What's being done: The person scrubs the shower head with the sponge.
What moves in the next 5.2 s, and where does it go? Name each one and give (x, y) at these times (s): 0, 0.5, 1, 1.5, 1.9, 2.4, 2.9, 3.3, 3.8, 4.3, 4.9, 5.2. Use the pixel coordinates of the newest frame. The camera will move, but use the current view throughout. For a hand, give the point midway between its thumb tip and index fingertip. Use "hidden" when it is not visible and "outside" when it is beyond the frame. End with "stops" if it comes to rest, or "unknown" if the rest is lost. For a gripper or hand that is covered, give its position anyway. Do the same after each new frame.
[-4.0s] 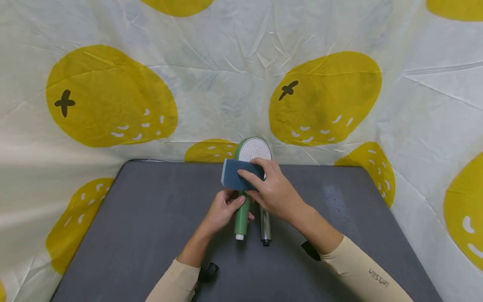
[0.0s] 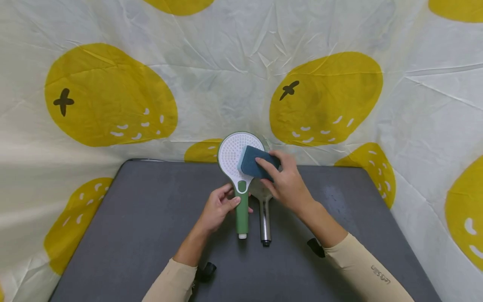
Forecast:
green and white shower head: (241, 178) (240, 162) (242, 176) (244, 179) (250, 167) (254, 184) (255, 188) (253, 191) (252, 193) (252, 186) (246, 183) (246, 185)
blue sponge: (259, 164) (251, 179) (262, 151) (259, 156) (252, 185) (259, 165) (270, 148) (256, 175) (253, 177) (262, 158) (277, 140) (273, 145)
left hand: (249, 192) (247, 190) (250, 193) (250, 193) (256, 196) (260, 199) (261, 204) (259, 199) (258, 198) (257, 200) (247, 194) (246, 195)
right hand: (264, 171) (255, 185) (266, 158) (263, 165) (257, 194) (264, 173) (274, 158) (261, 183) (259, 186) (267, 164) (285, 148) (282, 152)

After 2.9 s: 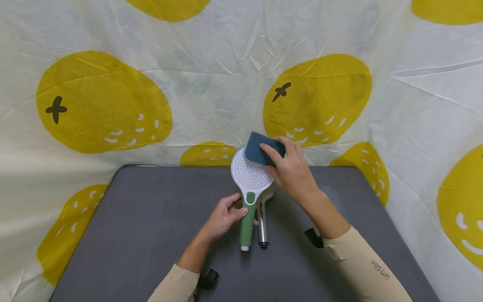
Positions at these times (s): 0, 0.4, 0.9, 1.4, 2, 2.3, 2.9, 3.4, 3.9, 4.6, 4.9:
green and white shower head: (251, 190) (248, 193) (247, 194) (248, 187) (241, 185) (241, 186) (246, 189) (233, 175) (238, 179) (240, 174) (234, 165)
blue sponge: (263, 149) (250, 176) (248, 178) (256, 159) (270, 141) (266, 146) (271, 145) (266, 163) (262, 145) (260, 162) (247, 179)
left hand: (256, 205) (254, 200) (253, 199) (252, 201) (242, 195) (242, 196) (243, 195) (240, 187) (245, 195) (247, 186) (243, 182)
right hand: (268, 158) (256, 184) (254, 187) (261, 165) (278, 148) (275, 152) (279, 152) (272, 169) (271, 152) (266, 171) (255, 188)

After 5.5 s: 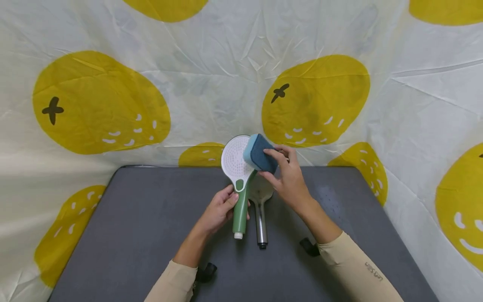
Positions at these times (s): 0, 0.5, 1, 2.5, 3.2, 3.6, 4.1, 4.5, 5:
green and white shower head: (239, 178) (244, 184) (245, 182) (240, 165) (237, 173) (237, 178) (237, 179) (242, 182) (241, 195)
blue sponge: (260, 154) (272, 148) (268, 147) (251, 183) (254, 185) (269, 158) (267, 155) (261, 156) (253, 181)
left hand: (247, 192) (243, 195) (237, 189) (243, 188) (242, 189) (244, 191) (246, 195) stops
right hand: (267, 163) (282, 150) (276, 153) (256, 191) (259, 192) (273, 166) (273, 163) (267, 165) (258, 190)

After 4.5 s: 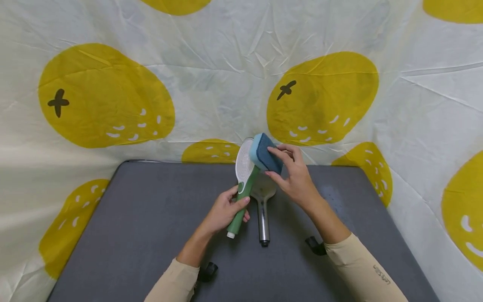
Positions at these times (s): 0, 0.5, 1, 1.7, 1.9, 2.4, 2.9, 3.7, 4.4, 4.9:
green and white shower head: (246, 180) (245, 193) (246, 187) (248, 178) (243, 177) (239, 165) (239, 178) (230, 176) stops
blue sponge: (266, 154) (258, 179) (257, 171) (259, 154) (256, 164) (251, 181) (264, 165) (292, 181) (293, 184) (294, 185)
left hand: (255, 195) (253, 193) (255, 198) (257, 198) (253, 195) (248, 189) (247, 191) (236, 185) (237, 188) (236, 180)
right hand: (272, 163) (263, 188) (262, 180) (265, 161) (261, 172) (256, 189) (269, 173) (301, 187) (304, 188) (304, 190)

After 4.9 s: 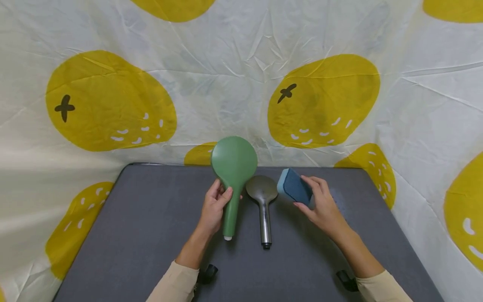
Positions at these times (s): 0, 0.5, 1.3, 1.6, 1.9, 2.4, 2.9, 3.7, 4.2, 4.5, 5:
green and white shower head: (233, 179) (236, 182) (241, 184) (242, 179) (240, 171) (239, 162) (239, 160) (238, 164) stops
blue sponge: (294, 187) (294, 189) (285, 188) (269, 181) (257, 179) (258, 203) (257, 202) (258, 174) (253, 219) (258, 192) (253, 180)
left hand: (237, 183) (238, 181) (241, 186) (243, 181) (242, 172) (238, 159) (238, 158) (237, 161) (233, 157) (234, 159) (236, 161)
right hand: (304, 192) (302, 193) (293, 194) (279, 186) (266, 183) (268, 206) (269, 204) (266, 179) (264, 219) (267, 198) (262, 184)

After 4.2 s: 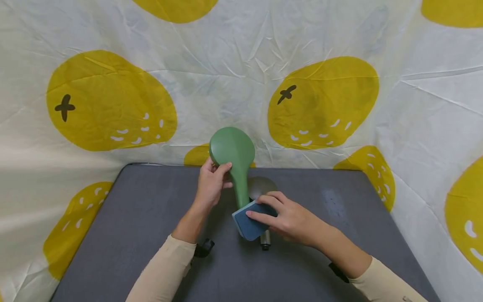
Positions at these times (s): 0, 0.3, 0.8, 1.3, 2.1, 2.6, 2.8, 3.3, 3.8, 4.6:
blue sponge: (253, 220) (258, 193) (253, 181) (253, 219) (246, 197) (251, 216) (250, 200) (247, 191) (250, 220) (248, 189)
right hand: (263, 220) (267, 199) (262, 185) (261, 216) (256, 196) (260, 215) (260, 201) (256, 193) (259, 218) (258, 191)

